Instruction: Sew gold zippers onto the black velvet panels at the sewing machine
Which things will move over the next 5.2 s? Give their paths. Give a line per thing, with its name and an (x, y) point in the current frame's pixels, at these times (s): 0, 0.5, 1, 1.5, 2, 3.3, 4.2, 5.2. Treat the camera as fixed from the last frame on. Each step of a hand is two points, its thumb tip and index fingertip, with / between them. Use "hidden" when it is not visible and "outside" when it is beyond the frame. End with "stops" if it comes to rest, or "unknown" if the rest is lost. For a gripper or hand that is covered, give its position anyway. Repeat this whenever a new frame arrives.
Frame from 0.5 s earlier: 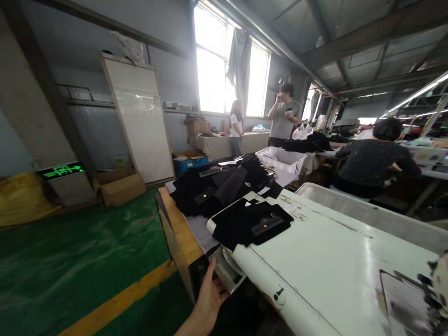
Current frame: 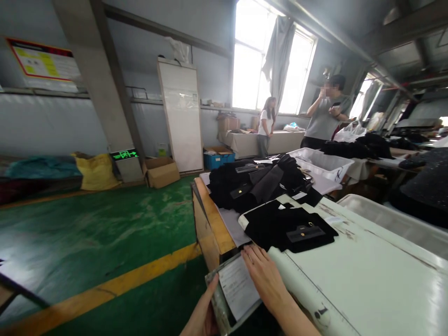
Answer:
grey metal drawer: (234, 294) (238, 289) (246, 291) (246, 291) (242, 288) hidden (275, 263) (275, 263)
white paper notepad: (238, 287) (243, 282) (241, 287) (280, 261) outside stops
clear pen: hidden hidden hidden (245, 270) (245, 270) outside outside outside
left hand: (215, 273)/(232, 282) (226, 288)/(220, 285) (231, 272)/(231, 277) (209, 255)/(205, 253) (218, 282)/(216, 279) unknown
right hand: (258, 266)/(245, 258) (250, 252)/(247, 256) (251, 260)/(246, 256) (309, 249)/(300, 245) (305, 271)/(298, 271) outside/(367, 315) (400, 325)/outside (403, 327)/outside

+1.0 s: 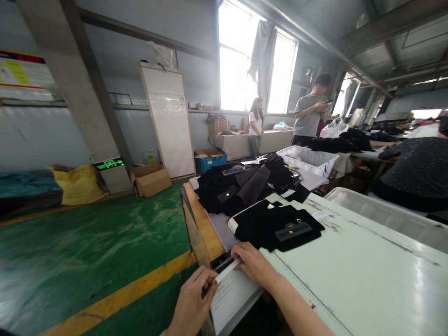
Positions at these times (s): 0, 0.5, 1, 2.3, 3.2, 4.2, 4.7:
grey metal drawer: (232, 299) (232, 299) (230, 296) hidden (262, 266) stops
white paper notepad: (233, 294) (271, 262) (368, 332) stops
clear pen: hidden (227, 278) (227, 278) outside outside outside outside
left hand: (218, 281)/(218, 285) (192, 266)/(191, 263) (205, 293)/(205, 289) unknown
right hand: (241, 265)/(235, 261) (290, 250)/(283, 246) (291, 271)/(286, 272) outside/(346, 311) (379, 316)/outside (381, 318)/(381, 335) (376, 318)/(378, 334)

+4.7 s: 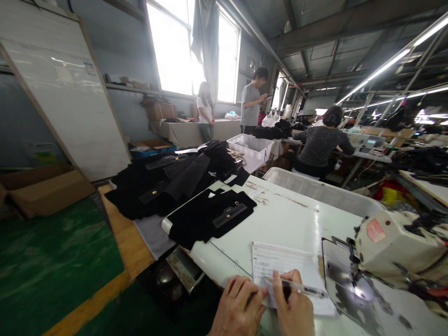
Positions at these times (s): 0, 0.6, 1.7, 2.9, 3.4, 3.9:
right hand: (277, 274)/(280, 284) (277, 274)/(278, 284) (281, 275)/(282, 289) stops

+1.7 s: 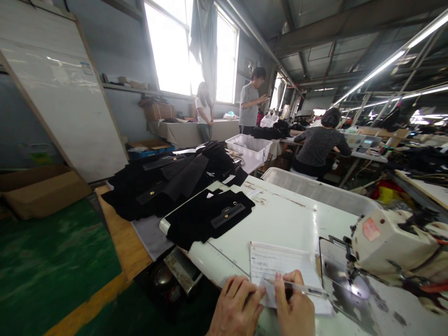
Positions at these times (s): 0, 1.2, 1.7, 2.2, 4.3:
white paper notepad: (286, 273) (286, 273) (286, 273) (286, 273) (147, 313)
right hand: (279, 275)/(280, 288) (280, 273)/(281, 286) (285, 277)/(286, 287) (282, 276)/(283, 286) (178, 295)/(167, 283)

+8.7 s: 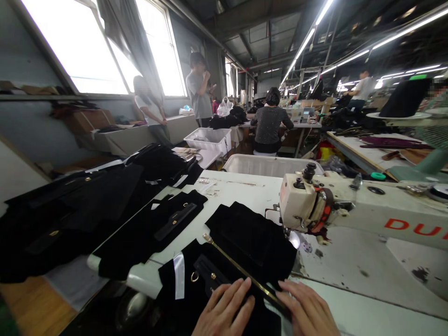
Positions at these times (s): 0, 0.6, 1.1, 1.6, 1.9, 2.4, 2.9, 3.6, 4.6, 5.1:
black velvet panel with gold zipper: (231, 266) (230, 265) (231, 266) (224, 255) (243, 233) (239, 232) (245, 240) (244, 239) stops
small metal snips: hidden hidden hidden hidden hidden hidden (301, 261) (290, 254) (285, 251) (284, 250)
left hand: (253, 326)/(252, 297) (263, 330)/(262, 300) (260, 312)/(262, 297) (253, 269)/(260, 267) (268, 250)/(276, 251) (285, 246)/(280, 226) (276, 256)/(279, 258) (269, 248)/(275, 253) stops
right hand: (291, 313)/(273, 295) (291, 305)/(279, 289) (279, 301)/(269, 280) (277, 267)/(259, 256) outside unknown

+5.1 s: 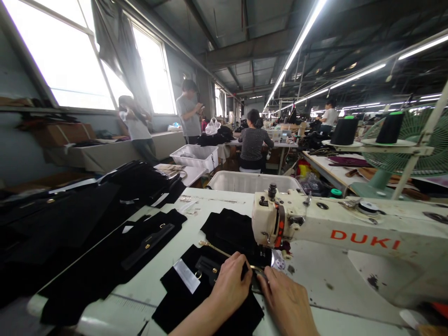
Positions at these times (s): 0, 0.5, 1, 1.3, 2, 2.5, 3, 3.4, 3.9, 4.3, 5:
left hand: (246, 272)/(250, 273) (247, 272)/(251, 273) (246, 271)/(250, 272) (246, 272)/(250, 272) (243, 271)/(248, 273) (244, 273)/(250, 274) (241, 269)/(246, 269) (244, 268)/(248, 273) (252, 263)/(253, 264) (247, 264)/(250, 262) (246, 264)/(249, 263)
right hand: (262, 274)/(264, 282) (262, 275)/(264, 284) (262, 275)/(265, 284) (261, 275)/(262, 283) (261, 276)/(263, 282) (260, 273)/(262, 283) (261, 271)/(262, 281) (286, 284)/(268, 270) (279, 264)/(273, 252) (264, 262)/(265, 264) (261, 260)/(262, 266)

